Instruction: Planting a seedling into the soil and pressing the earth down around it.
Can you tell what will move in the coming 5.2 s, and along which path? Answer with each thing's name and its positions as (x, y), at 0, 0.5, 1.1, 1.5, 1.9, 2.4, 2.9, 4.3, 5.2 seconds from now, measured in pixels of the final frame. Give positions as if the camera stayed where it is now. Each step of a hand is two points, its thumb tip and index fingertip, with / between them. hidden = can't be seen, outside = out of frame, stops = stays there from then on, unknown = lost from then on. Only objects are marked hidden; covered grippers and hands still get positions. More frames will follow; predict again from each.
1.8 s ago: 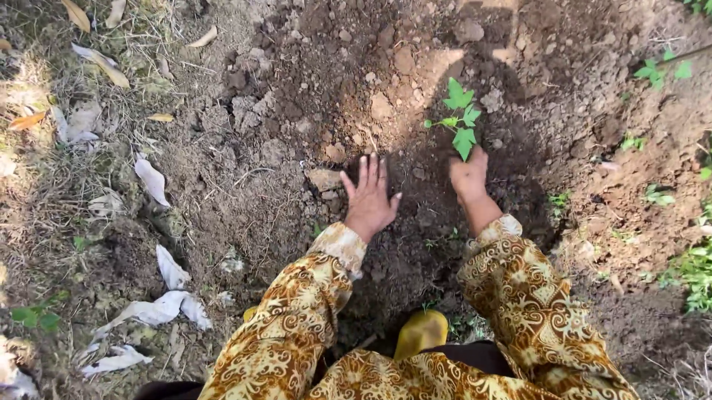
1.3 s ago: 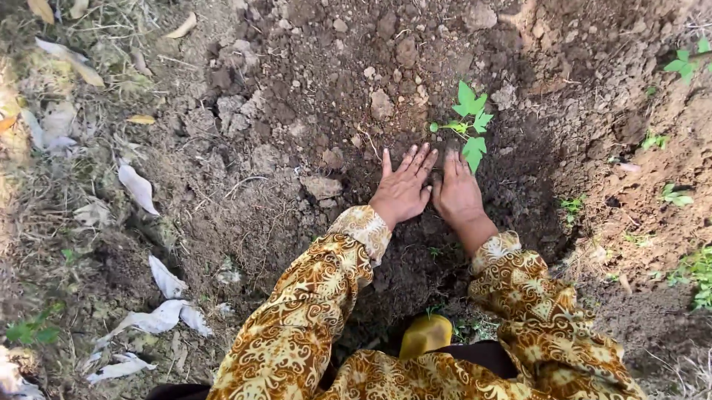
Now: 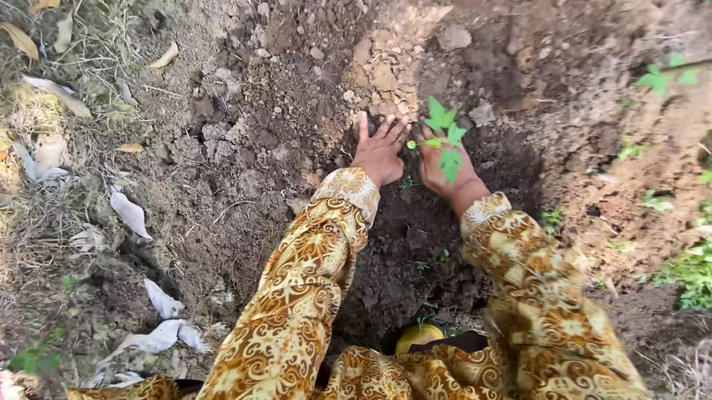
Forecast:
left hand: (398, 159)/(406, 126) (333, 214)/(321, 175) (345, 214)/(339, 172) (331, 246)/(316, 199) (340, 318)/(349, 257) (360, 313)/(379, 265) (349, 232)/(348, 188) (341, 226)/(347, 186) (330, 240)/(341, 202)
right hand: (424, 159)/(419, 138) (584, 86)/(599, 65) (514, 103)/(525, 78) (516, 183)/(546, 175) (481, 209)/(499, 181) (387, 309)/(416, 259) (440, 224)/(454, 184) (541, 229)/(546, 217) (434, 263)/(439, 246)

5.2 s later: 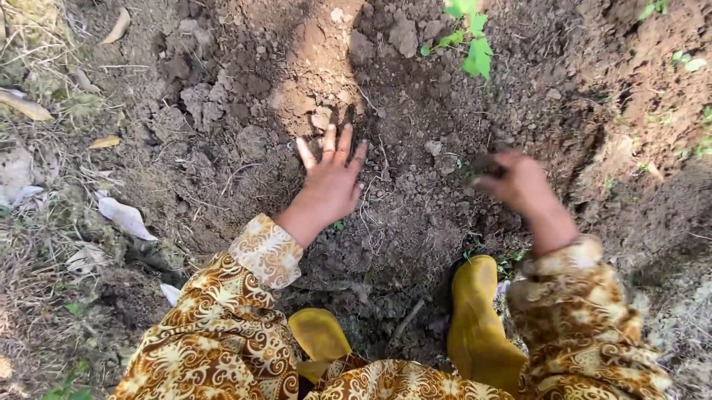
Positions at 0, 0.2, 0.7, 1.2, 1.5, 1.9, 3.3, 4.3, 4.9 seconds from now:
left hand: (357, 185)/(360, 140) (356, 190)/(360, 144) (374, 240)/(373, 178) (411, 218)/(395, 164) (355, 187)/(328, 128) (352, 109)/(319, 62) (303, 164)/(264, 113) (425, 193)/(411, 134) (407, 166)/(375, 108)
right hand: (475, 186)/(475, 166) (478, 181)/(478, 169) (501, 192)/(526, 147) (418, 132)/(460, 105) (417, 166)/(440, 126) (389, 70)/(383, 37) (297, 72)/(284, 47) (457, 135)/(492, 119) (544, 59)/(568, 45)

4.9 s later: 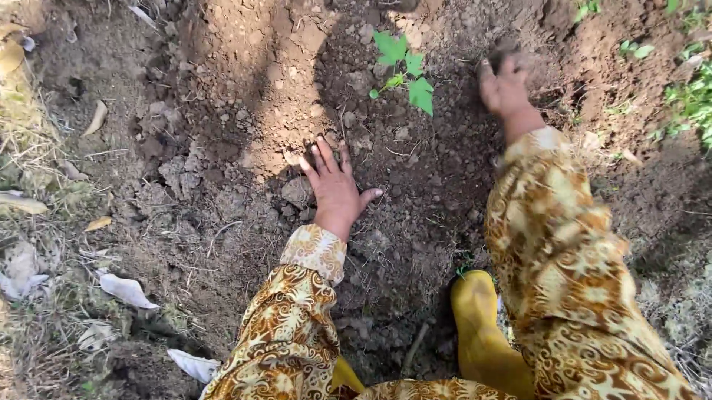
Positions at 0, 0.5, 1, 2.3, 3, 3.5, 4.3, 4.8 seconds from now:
large clod of earth: (584, 150) (564, 153) (531, 142) (486, 92) stops
left hand: (379, 189)/(338, 140) (391, 199)/(355, 152) (486, 232)/(480, 177) (375, 216)/(373, 167) (354, 121)/(348, 83) (368, 156)/(364, 114) (368, 183)/(359, 141) (373, 144)/(362, 110)
right hand: (490, 66)/(512, 48) (576, 146)/(586, 147) (500, 159)/(559, 143) (387, 167)/(395, 134) (395, 105)/(390, 72) (397, 124)/(395, 93) (414, 136)/(429, 102) (379, 144)/(379, 114)

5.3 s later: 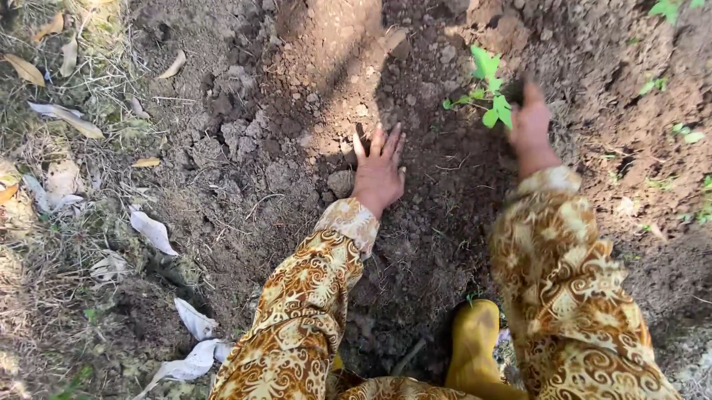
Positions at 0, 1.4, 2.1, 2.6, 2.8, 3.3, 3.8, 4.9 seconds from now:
left hand: (404, 168)/(402, 132) (399, 171)/(402, 139) (423, 137)/(417, 101) (433, 162)/(432, 127) (437, 159)/(431, 127) (429, 184)/(422, 151) (375, 201)/(367, 158) (353, 183)/(339, 147)
right hand: (515, 104)/(524, 69) (442, 165)/(444, 128) (454, 137)/(455, 106) (439, 161)/(441, 129) (438, 159)/(440, 128) (428, 185)/(433, 150) (459, 182)/(473, 151) (365, 150)/(362, 113)

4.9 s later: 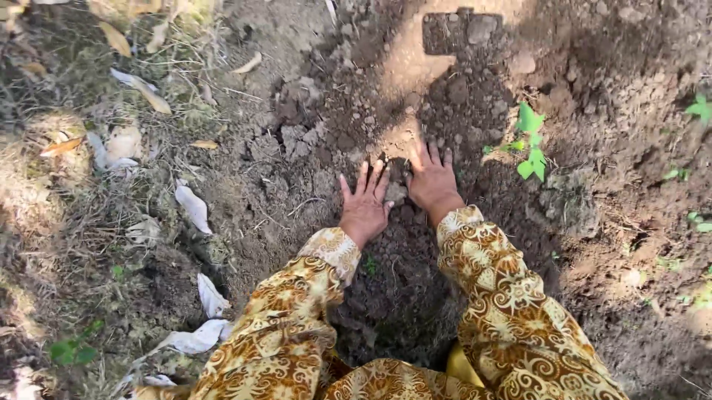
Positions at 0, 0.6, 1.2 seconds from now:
left hand: (392, 203)/(386, 168) (405, 184)/(376, 142) (375, 166)/(347, 141)
right hand: (407, 176)/(411, 142) (414, 138)/(424, 105) (385, 159)/(396, 127)

